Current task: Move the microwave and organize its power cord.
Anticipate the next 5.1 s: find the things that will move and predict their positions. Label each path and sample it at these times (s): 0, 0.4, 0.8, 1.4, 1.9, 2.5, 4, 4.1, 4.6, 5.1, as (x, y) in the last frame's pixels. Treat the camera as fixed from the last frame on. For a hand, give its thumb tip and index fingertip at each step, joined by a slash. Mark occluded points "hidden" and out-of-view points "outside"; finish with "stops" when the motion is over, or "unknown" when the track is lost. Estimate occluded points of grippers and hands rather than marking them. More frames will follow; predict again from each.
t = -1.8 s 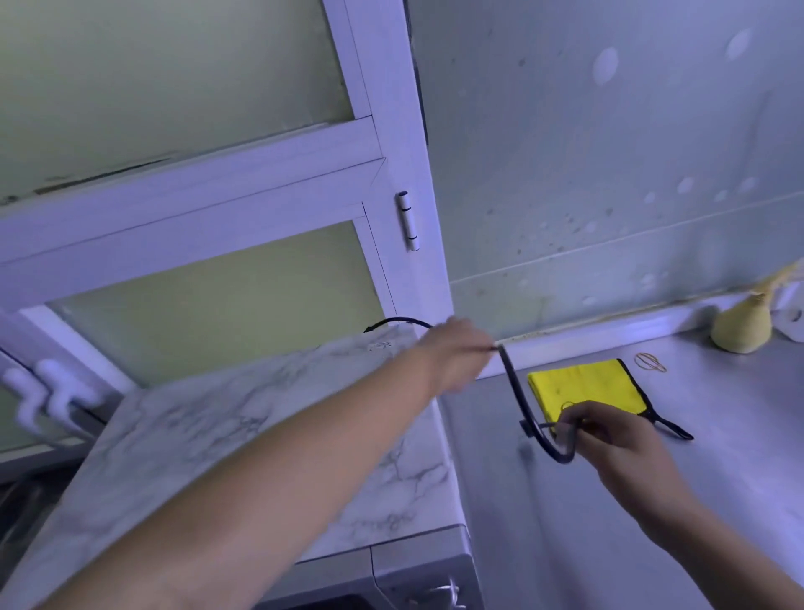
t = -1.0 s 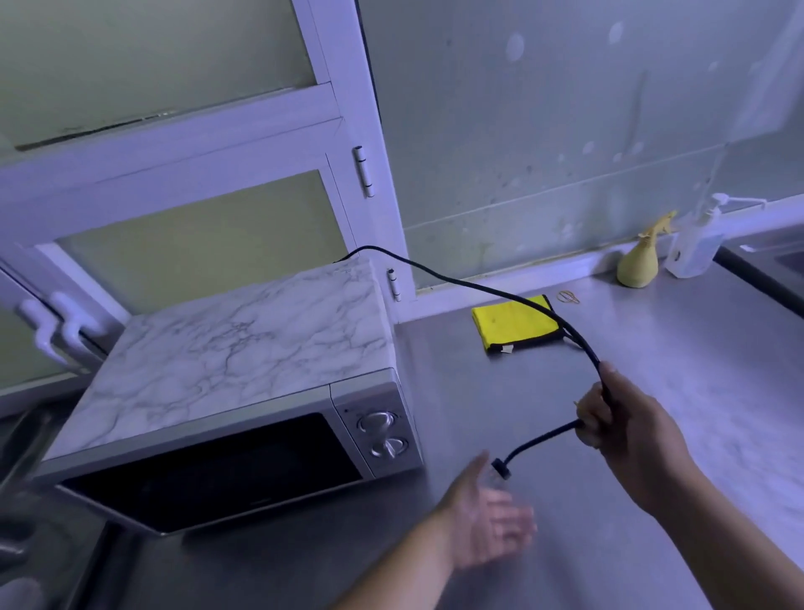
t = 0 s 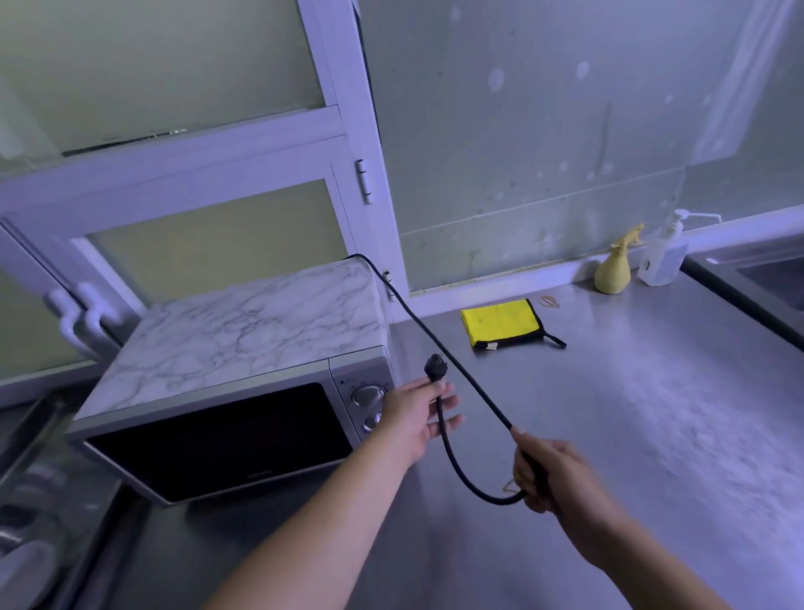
black power cord with plug: (477, 390) (473, 408) (448, 396) (426, 318) (402, 271) (433, 275) (454, 298) (453, 299) stops
yellow rubber band: (510, 485) (499, 500) (539, 456) (449, 340) (430, 314) hidden hidden hidden hidden hidden
left hand: (446, 388)/(447, 382) (458, 366)/(461, 369) (448, 370)/(449, 364) (432, 332)/(439, 319) (423, 288)/(429, 289) (445, 308)/(436, 319) (466, 295)/(462, 301) (465, 301)/(463, 304) (458, 311)/(456, 313) (464, 309)/(458, 308)
right hand: (509, 430)/(537, 477) (499, 449)/(518, 500) (527, 430)/(514, 445) (436, 291)/(439, 317) (436, 296)/(430, 298) (469, 296)/(461, 297) (479, 291)/(477, 310) (460, 296)/(462, 317) (451, 322)/(448, 327) (469, 308)/(461, 316)

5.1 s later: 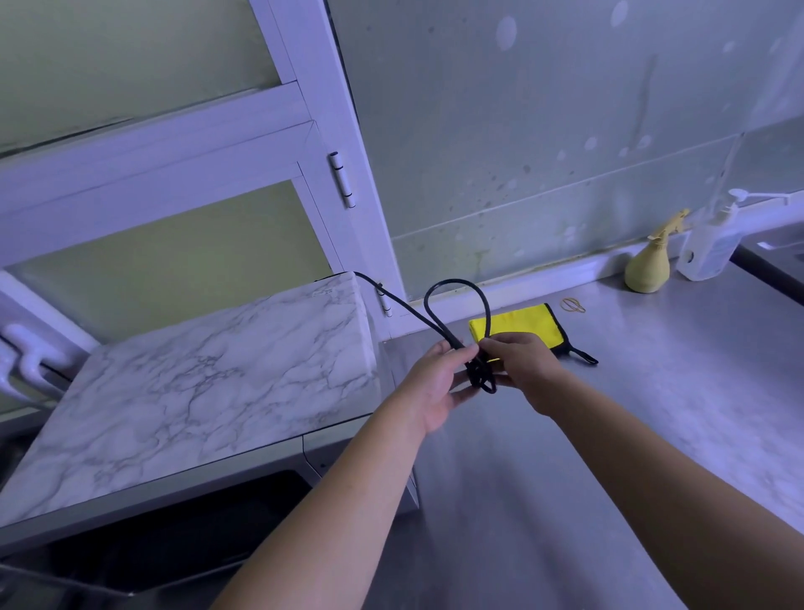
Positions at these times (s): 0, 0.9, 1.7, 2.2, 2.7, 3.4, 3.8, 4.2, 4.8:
black power cord with plug: (462, 342) (459, 351) (445, 342) (449, 349) (432, 343) (441, 343) (437, 339) (456, 340) (464, 343)
left hand: (479, 350)/(470, 348) (480, 362)/(467, 346) (469, 356)/(459, 346) (464, 360)/(456, 340) (449, 365)/(452, 351) (454, 350)/(448, 359) (442, 351)/(443, 352) (470, 380)/(474, 379) (457, 410)/(459, 419)
right hand: (484, 345)/(474, 356) (480, 352)/(481, 375) (503, 348)/(478, 354) (453, 331)/(463, 339) (413, 343)/(433, 349) (425, 349)/(430, 356) (419, 348)/(427, 352) (439, 337)/(444, 346) (445, 333)/(451, 344)

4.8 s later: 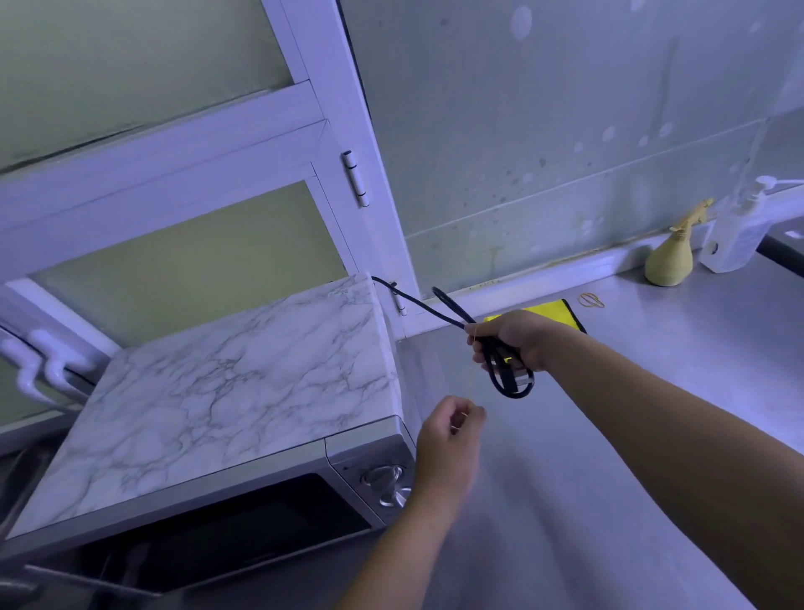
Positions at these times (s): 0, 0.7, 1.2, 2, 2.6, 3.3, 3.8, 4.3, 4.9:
black power cord with plug: (484, 342) (483, 323) (476, 328) (470, 353) (472, 337) (473, 342) (480, 345) (463, 358) (461, 364)
yellow rubber band: hidden hidden (486, 345) (478, 351) (475, 366) (489, 367) (503, 371) (516, 360) (474, 354)
left hand: (480, 411)/(482, 421) (457, 356)/(444, 344) (500, 332)/(492, 333) (484, 358)/(478, 363) (492, 340)/(495, 360) (491, 338)/(489, 346) (493, 342)/(494, 348) (476, 357)/(483, 364) (477, 366)/(478, 367)
right hand: (463, 332)/(471, 343) (482, 328)/(469, 328) (486, 346)/(481, 343) (501, 359)/(499, 372) (478, 388)/(457, 357) (512, 401)/(515, 413) (528, 417)/(547, 441) (538, 340)/(554, 369) (513, 336)/(510, 335)

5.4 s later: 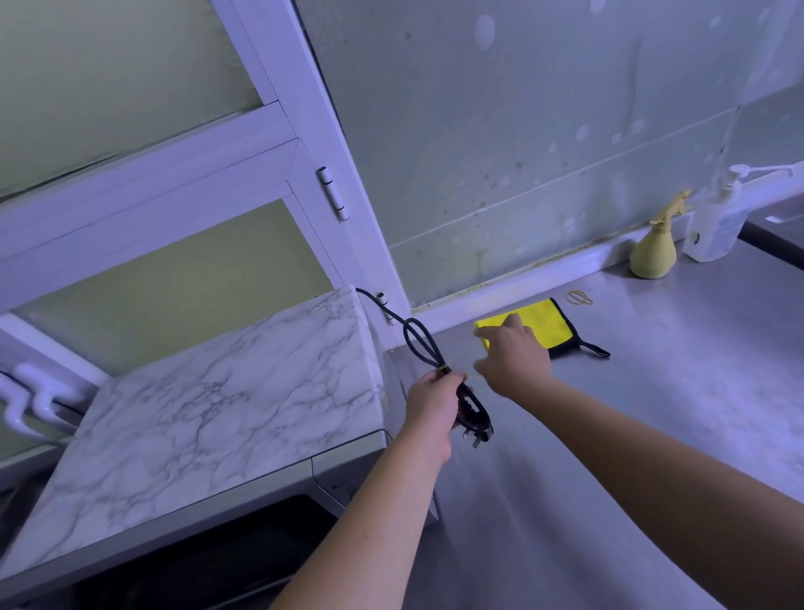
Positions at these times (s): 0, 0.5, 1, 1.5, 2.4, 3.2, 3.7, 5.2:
black power cord with plug: (446, 374) (444, 368) (449, 362) (451, 363) (466, 370) (454, 393) (439, 401) (437, 391)
yellow rubber band: (452, 365) (447, 358) (454, 367) (489, 404) (467, 375) (454, 392) (439, 401) (437, 391)
left hand: (463, 376)/(465, 378) (456, 378)/(460, 380) (463, 356)/(468, 371) (451, 346)/(466, 372) (471, 394)/(470, 396) (462, 432)/(459, 414) (462, 522)/(460, 514) (316, 547)/(276, 461)
right hand: (486, 360)/(480, 334) (477, 341)/(455, 341) (469, 394)/(465, 406) (461, 400)/(453, 410) (478, 399)/(479, 404) (484, 426)/(473, 428) (466, 430)/(463, 446) (461, 429)/(465, 405)

